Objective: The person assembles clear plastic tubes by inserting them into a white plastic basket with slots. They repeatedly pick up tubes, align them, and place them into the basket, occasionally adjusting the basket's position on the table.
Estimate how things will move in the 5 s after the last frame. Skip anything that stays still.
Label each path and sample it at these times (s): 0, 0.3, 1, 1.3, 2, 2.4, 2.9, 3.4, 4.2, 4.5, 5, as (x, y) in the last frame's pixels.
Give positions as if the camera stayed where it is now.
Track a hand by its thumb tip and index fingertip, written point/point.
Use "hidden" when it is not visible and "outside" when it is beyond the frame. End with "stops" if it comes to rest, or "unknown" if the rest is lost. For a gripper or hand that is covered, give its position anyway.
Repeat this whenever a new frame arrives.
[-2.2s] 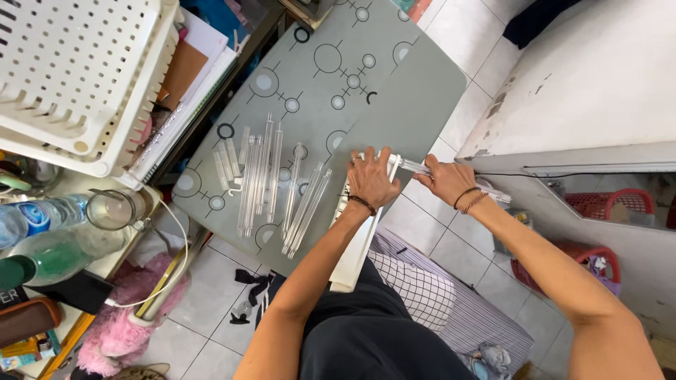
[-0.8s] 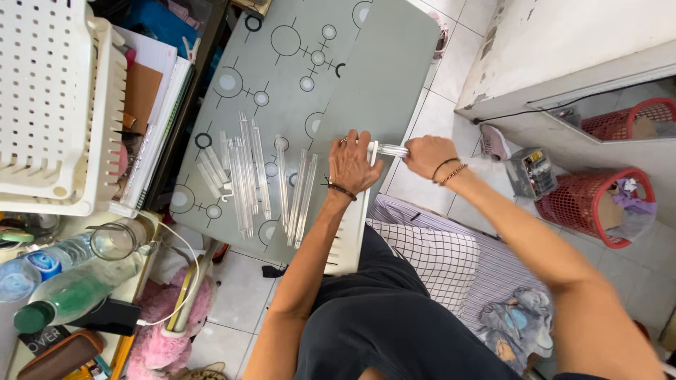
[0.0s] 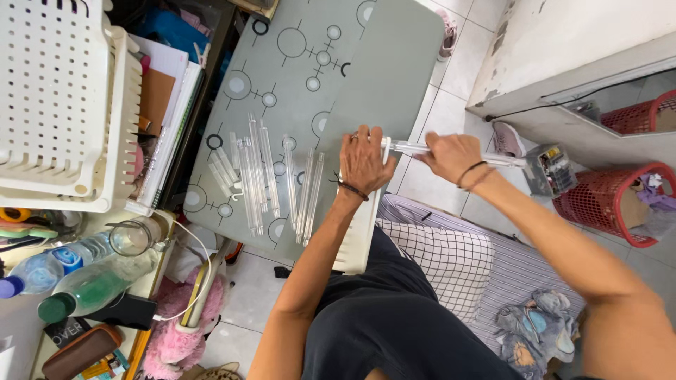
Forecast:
white slotted plastic basket: (359, 211) (365, 211) (360, 207) (358, 202) (338, 187) (226, 130) (183, 157) (228, 166) (383, 70) (373, 47) (357, 42)
long clear plastic tube: (456, 154) (458, 157) (447, 143) (435, 147) (442, 112) (355, 161) hidden hidden hidden hidden hidden
left hand: (388, 153)/(378, 139) (387, 160)/(379, 144) (379, 154)/(367, 138) (382, 154)/(371, 138) (337, 145)/(322, 127) (129, 155)/(102, 153) (64, 215)/(27, 206) (123, 203)/(87, 187) (318, 164)/(302, 155) (307, 216)/(300, 211) (248, 196)/(238, 190)
right hand: (418, 154)/(437, 148) (424, 151)/(435, 156) (408, 146)/(419, 140) (409, 159)/(428, 159) (430, 124)/(446, 121) (343, 147)/(353, 141) (253, 158)/(251, 159) (292, 123)/(278, 126) (399, 121)/(407, 114) (381, 89)/(390, 93) (330, 168)/(331, 165)

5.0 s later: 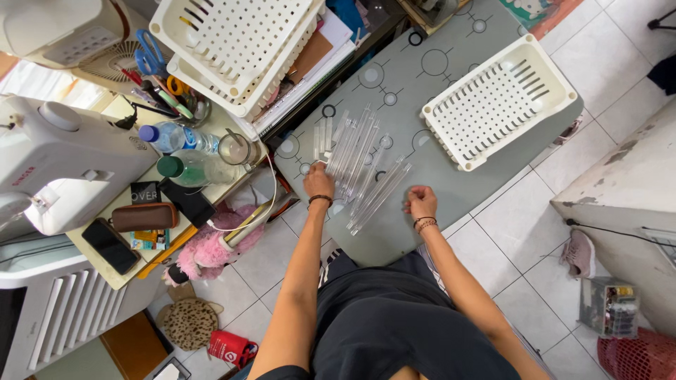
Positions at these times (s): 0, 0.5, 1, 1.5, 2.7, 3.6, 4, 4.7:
white slotted plastic basket: (499, 102) (499, 102) (499, 102) (499, 102) (499, 102) (513, 103) (527, 128) (522, 144)
bunch of long clear tubes: (354, 156) (375, 177) (375, 177) (382, 176) (390, 173) (379, 174) stops
short clear plastic tube: hidden hidden hidden (321, 145) (359, 209) (362, 205) (410, 193) (405, 184)
left hand: (329, 173)/(325, 163) (349, 186)/(350, 174) (323, 147)/(309, 137) (329, 149)/(324, 145) (357, 199)/(362, 206) (368, 202)/(371, 193) (415, 198)/(416, 186) (412, 188)/(410, 179)
right hand: (409, 190)/(411, 188) (390, 185)/(412, 179) (402, 196)/(417, 188) (400, 198)/(406, 194) (408, 180)/(410, 179) (457, 133)/(463, 125) (511, 150)/(518, 140) (547, 137)/(552, 133)

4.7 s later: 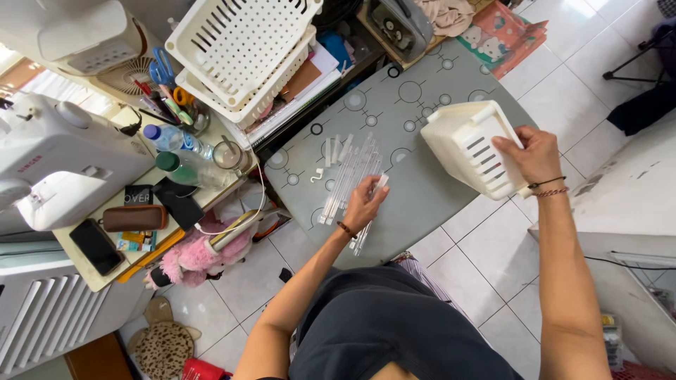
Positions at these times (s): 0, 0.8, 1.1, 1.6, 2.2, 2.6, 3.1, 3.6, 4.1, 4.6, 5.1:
white slotted plastic basket: (475, 148) (460, 181) (463, 184) (456, 184) (453, 192) (452, 191) (454, 190) (458, 189) (456, 197) (456, 208) (462, 217)
short clear plastic tube: (378, 186) (408, 174) (416, 176) (414, 167) (409, 166) (409, 165) (412, 164) (414, 164) (422, 165) (434, 172) (442, 177)
left hand: (385, 189)/(384, 182) (422, 174)/(426, 163) (417, 164)/(427, 164) (421, 165)/(427, 161) (416, 166)/(419, 159) (418, 167)/(418, 157) (421, 168)/(420, 157) (424, 168)/(423, 155) (431, 167)/(428, 158) (439, 174)/(439, 169) (449, 178)/(445, 174)
right hand: (495, 142)/(500, 140) (467, 167)/(469, 159) (467, 169)/(467, 163) (458, 168)/(461, 163) (439, 162)/(443, 154) (438, 157)/(447, 152) (442, 158)/(446, 152) (445, 150)/(441, 143) (451, 152)/(444, 148) (464, 157)/(456, 159) (471, 164)/(463, 166)

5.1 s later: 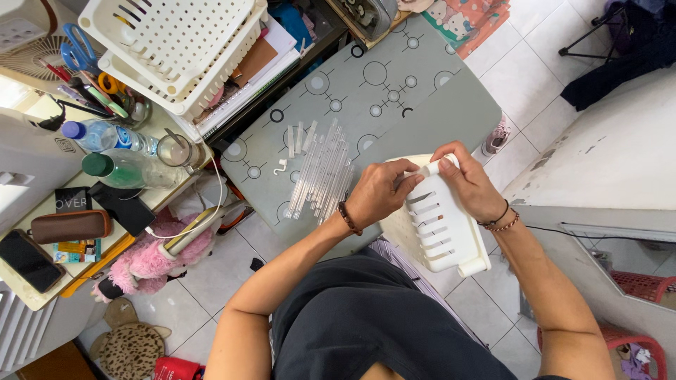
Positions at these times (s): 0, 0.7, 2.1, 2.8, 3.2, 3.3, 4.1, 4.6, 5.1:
white slotted plastic basket: (435, 216) (431, 226) (427, 230) (409, 173) (410, 169) (411, 171) (426, 153) (418, 152) (418, 152)
short clear plastic tube: (413, 176) (404, 187) (410, 183) (398, 121) (403, 117) (407, 120) (419, 107) (412, 104) (410, 104)
short clear plastic tube: hidden (289, 140) (289, 140) (289, 140) (289, 140) (293, 135) (339, 128) (419, 189) (424, 191)
left hand: (420, 178)/(417, 173) (393, 158)/(413, 158) (405, 163)/(424, 168) (294, 192)/(290, 187) (293, 161)/(293, 144) (300, 149)/(301, 133) (327, 149)/(332, 136) (410, 203)/(417, 191) (408, 203)/(416, 193)
right hand: (442, 161)/(434, 162) (439, 174)/(436, 170) (436, 174)/(430, 170) (431, 119)/(431, 120) (430, 120)/(434, 115) (430, 125)/(441, 112) (450, 131)/(440, 122) (446, 126)/(435, 119) (444, 126)/(435, 117)

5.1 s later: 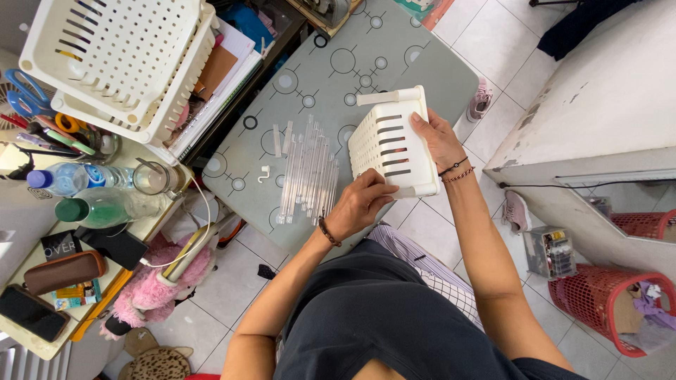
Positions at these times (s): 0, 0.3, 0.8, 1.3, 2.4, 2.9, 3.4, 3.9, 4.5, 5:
white slotted plastic basket: (394, 146) (392, 146) (391, 148) (387, 154) (387, 143) (380, 138) (373, 131) (374, 138) (373, 142) (370, 143)
short clear plastic tube: (377, 98) (375, 98) (375, 100) (379, 103) (371, 98) (360, 92) (347, 89) (346, 95) (347, 100) (345, 101)
short clear plastic tube: (397, 192) (394, 192) (394, 197) (402, 200) (398, 189) (388, 184) (373, 181) (373, 187) (374, 191) (375, 193)
left hand: (391, 200)/(396, 189) (387, 195)/(391, 187) (390, 209)/(392, 193) (397, 206)/(401, 194) (399, 197)/(396, 184) (391, 190)/(387, 181) (383, 181)/(375, 167) (343, 149)/(348, 141) (344, 147)/(355, 143) (344, 152)/(352, 148)
right hand: (415, 115)/(404, 107) (412, 116)/(401, 108) (413, 116)/(401, 109) (417, 121)/(404, 115) (425, 118)/(406, 110) (410, 113)/(398, 112) (400, 135)/(383, 132) (397, 142)/(382, 141) (390, 147)/(382, 146) (389, 148)/(379, 149)

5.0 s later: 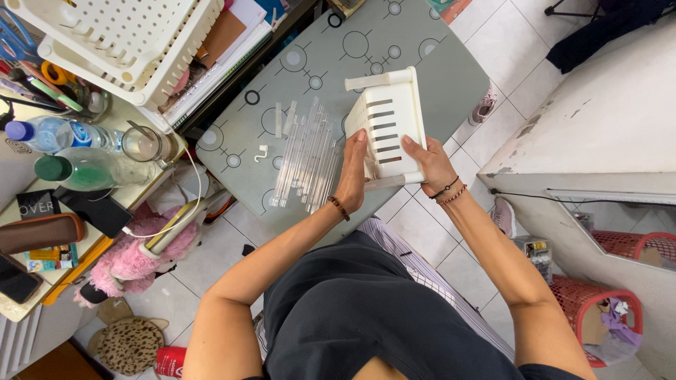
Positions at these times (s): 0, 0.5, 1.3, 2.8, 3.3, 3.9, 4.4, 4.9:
white slotted plastic basket: (386, 130) (386, 132) (393, 135) (399, 131) (386, 117) (388, 124) (402, 124) (394, 126)
short clear plastic tube: (365, 81) (363, 87) (375, 88) (397, 51) (374, 49) (393, 48) (398, 44) (384, 45)
short clear plastic tube: (384, 183) (386, 186) (392, 189) hidden (365, 76) (367, 83) (372, 89) (359, 98)
short clear plastic tube: (278, 118) (278, 118) (278, 118) (278, 118) (278, 118) (281, 106) (281, 104) (392, 158)
left hand: (359, 136)/(364, 132) (365, 143)/(362, 134) (371, 140)/(367, 134) (385, 176)/(364, 138) (387, 158)/(363, 134) (285, 114)/(276, 107) (280, 116)/(279, 109) (378, 161)/(386, 151)
right hand: (406, 137)/(394, 137) (405, 143)/(394, 140) (413, 147)/(401, 143) (438, 96)/(409, 82) (373, 185)/(385, 138) (386, 166)/(395, 128) (415, 138)/(411, 122) (415, 125)/(405, 113)

